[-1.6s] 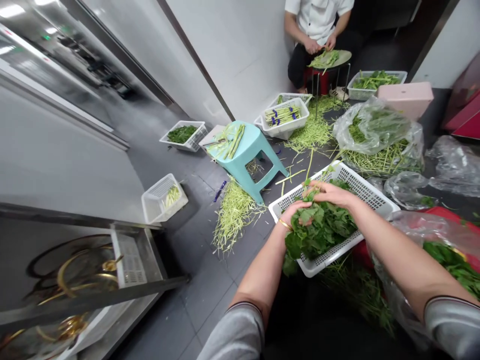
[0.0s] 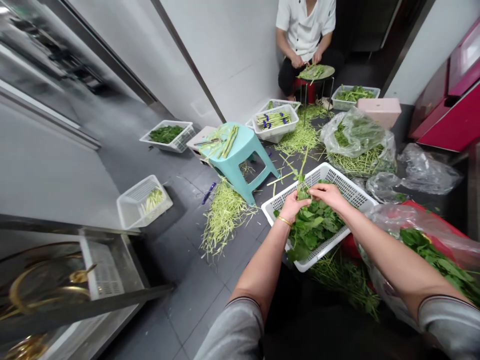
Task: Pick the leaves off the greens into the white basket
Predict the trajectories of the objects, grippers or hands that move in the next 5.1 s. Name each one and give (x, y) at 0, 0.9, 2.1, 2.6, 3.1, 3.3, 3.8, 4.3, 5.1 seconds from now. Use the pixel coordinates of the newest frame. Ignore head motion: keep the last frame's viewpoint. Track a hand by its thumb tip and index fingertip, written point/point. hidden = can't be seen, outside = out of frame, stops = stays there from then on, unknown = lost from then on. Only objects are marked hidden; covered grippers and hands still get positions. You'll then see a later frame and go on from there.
bunch of leafy greens: (305, 208) (306, 215) (303, 215) (321, 207) (310, 208) (310, 213) (305, 217) (313, 229) (314, 228)
left hand: (314, 200)/(306, 195) (311, 196)/(311, 200) (306, 196)/(315, 209) (324, 208)/(322, 210) (317, 200)/(312, 199) (317, 198)/(315, 199) (301, 192)/(298, 198) (317, 208)/(316, 210) (323, 212)/(325, 210)
right hand: (310, 191)/(310, 192) (318, 212)/(320, 215) (335, 250)/(340, 248) (321, 192)/(326, 195) (368, 167)/(364, 175) (337, 193)/(335, 192) (326, 199)/(329, 205) unknown

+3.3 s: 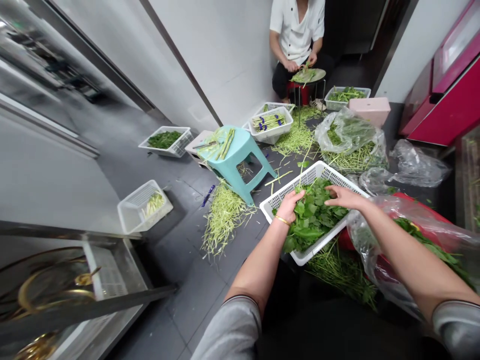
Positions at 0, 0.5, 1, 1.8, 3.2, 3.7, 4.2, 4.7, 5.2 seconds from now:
bunch of leafy greens: (303, 206) (299, 210) (305, 220) (306, 219) (311, 221) (306, 220) (302, 208) stops
left hand: (308, 192)/(307, 193) (294, 188)/(291, 193) (308, 200)/(307, 203) (313, 204)/(315, 202) (320, 216)/(320, 209) (316, 206)/(310, 203) (299, 189)/(290, 194) (313, 204)/(307, 205) (311, 198)/(307, 198)
right hand: (327, 187)/(326, 186) (316, 192)/(319, 197) unknown

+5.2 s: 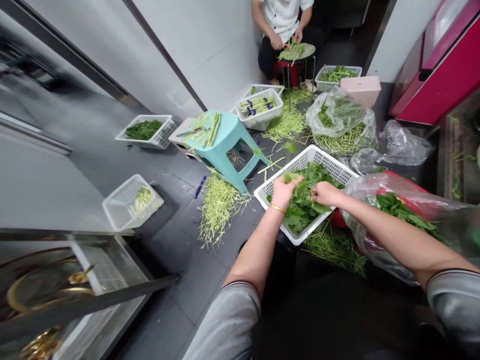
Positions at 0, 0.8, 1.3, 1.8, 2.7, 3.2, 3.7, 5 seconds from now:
bunch of leafy greens: (297, 190) (322, 207) (329, 194) (309, 187) (301, 189) (307, 200) (271, 172) (310, 186)
left hand: (304, 178)/(300, 179) (325, 225)/(325, 216) (323, 207)/(323, 193) (298, 180)/(300, 183) (299, 172)/(298, 175) (297, 178)/(297, 182) (277, 169)/(278, 175) (315, 177)/(309, 183)
right hand: (313, 197)/(314, 200) (334, 240)/(339, 243) (323, 189)/(326, 187) (319, 173)/(321, 171) (304, 180)/(304, 182) (305, 202)/(316, 207) (313, 224)/(324, 225) (317, 186)/(322, 188)

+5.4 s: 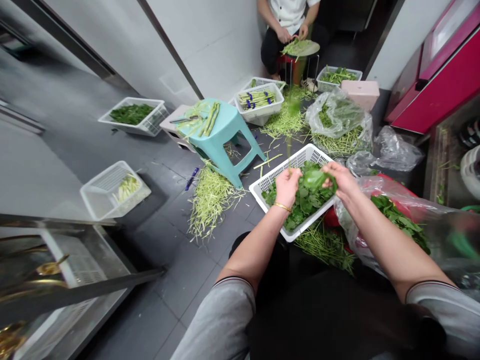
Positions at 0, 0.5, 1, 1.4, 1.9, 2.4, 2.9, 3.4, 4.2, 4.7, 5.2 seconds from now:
bunch of leafy greens: (303, 178) (303, 194) hidden hidden hidden hidden hidden hidden hidden hidden hidden
leafy green sprig: hidden hidden hidden hidden (426, 204) (412, 249) (451, 258) (428, 269) (448, 254) (415, 267) (381, 247)
left hand: (301, 168)/(298, 176) (310, 196)/(306, 204) (336, 257)/(329, 255) (383, 243)/(388, 239) (396, 199)/(394, 200) (431, 248)/(414, 237) (466, 274)/(444, 261) (454, 259)/(423, 240) (435, 269)/(413, 261) (423, 269)/(398, 262) (389, 228)/(378, 234)
right hand: (321, 169)/(324, 173) (375, 182)/(369, 183) (456, 243)/(445, 242) (393, 208)/(390, 204) (445, 203)/(435, 204) (430, 277)/(414, 266) outside/(449, 247) (462, 276)/(430, 243) (457, 251)/(441, 247) (425, 256)/(406, 259) (394, 265)/(386, 270)

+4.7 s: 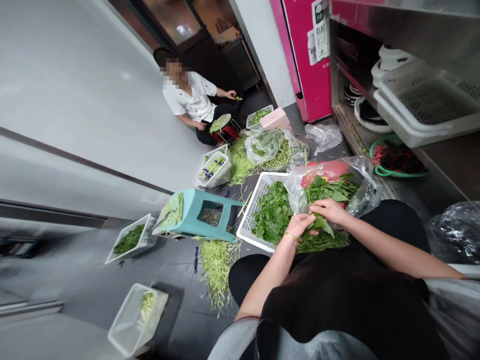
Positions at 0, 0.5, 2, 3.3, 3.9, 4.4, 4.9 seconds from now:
leafy green sprig: (317, 216) (292, 218) hidden hidden hidden hidden hidden
bunch of leafy greens: hidden hidden hidden (302, 175) (310, 179) (316, 184) (315, 182)
left hand: (315, 215)/(315, 219) (283, 206)/(290, 211) (316, 229)/(316, 227) (288, 171)/(289, 169) (298, 178)/(295, 180) (290, 185)/(288, 179) (291, 181)/(293, 181)
right hand: (310, 207)/(312, 214) (302, 224)/(308, 230) (333, 190)/(338, 187) (337, 175)/(335, 167) (328, 178)/(325, 174) (334, 173)/(331, 174) (341, 170)/(340, 171)

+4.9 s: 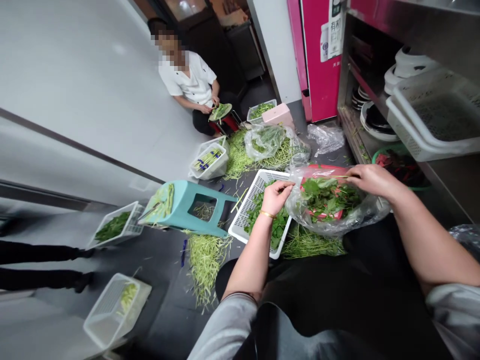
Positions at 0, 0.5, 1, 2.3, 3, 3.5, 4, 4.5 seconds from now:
bunch of leafy greens: (318, 190) (290, 219) (301, 196) (276, 186) (252, 230) (238, 228) (242, 224) (240, 218)
left hand: (293, 187)/(295, 186) (288, 197)/(301, 202) (304, 181)/(306, 182) (263, 151)/(269, 163) (225, 198)/(233, 212) (235, 206)/(239, 208) (236, 206)/(239, 210) (226, 204)/(229, 207)
right hand: (346, 179)/(345, 180) (311, 186)/(315, 184) (319, 150)/(320, 147) (323, 186)/(321, 184) (286, 181)/(287, 185) (234, 218)/(244, 217) (241, 218)/(248, 217) (248, 211)/(252, 213)

